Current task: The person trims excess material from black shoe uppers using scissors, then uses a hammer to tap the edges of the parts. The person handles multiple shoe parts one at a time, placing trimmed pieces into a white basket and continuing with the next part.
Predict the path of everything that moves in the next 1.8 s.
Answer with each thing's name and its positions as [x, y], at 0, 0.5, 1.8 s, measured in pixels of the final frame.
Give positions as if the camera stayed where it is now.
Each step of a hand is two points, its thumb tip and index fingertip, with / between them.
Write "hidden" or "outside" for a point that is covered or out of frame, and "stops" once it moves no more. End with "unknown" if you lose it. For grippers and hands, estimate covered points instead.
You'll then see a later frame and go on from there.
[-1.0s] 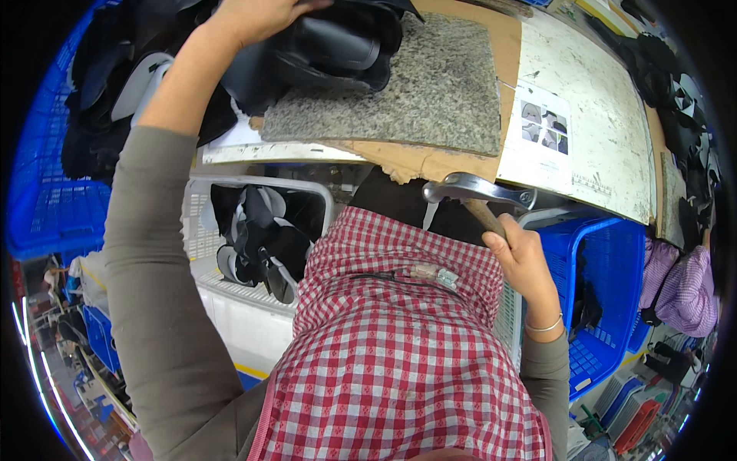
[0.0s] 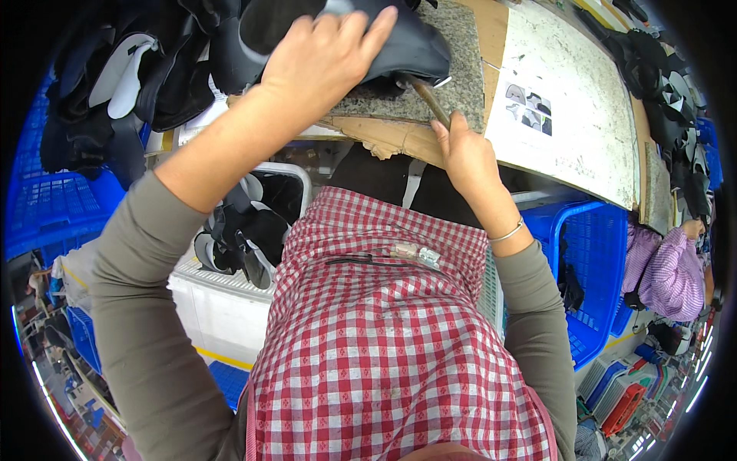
hammer with wooden handle: [430, 99] [421, 80] [401, 107]
black shoe upper: [368, 41] [326, 74] [327, 68]
left hand: [339, 58]/[381, 15] [326, 71]/[324, 34] [319, 77]/[312, 38]
right hand: [435, 125]/[453, 124] [427, 101]/[455, 108] [398, 128]/[418, 128]

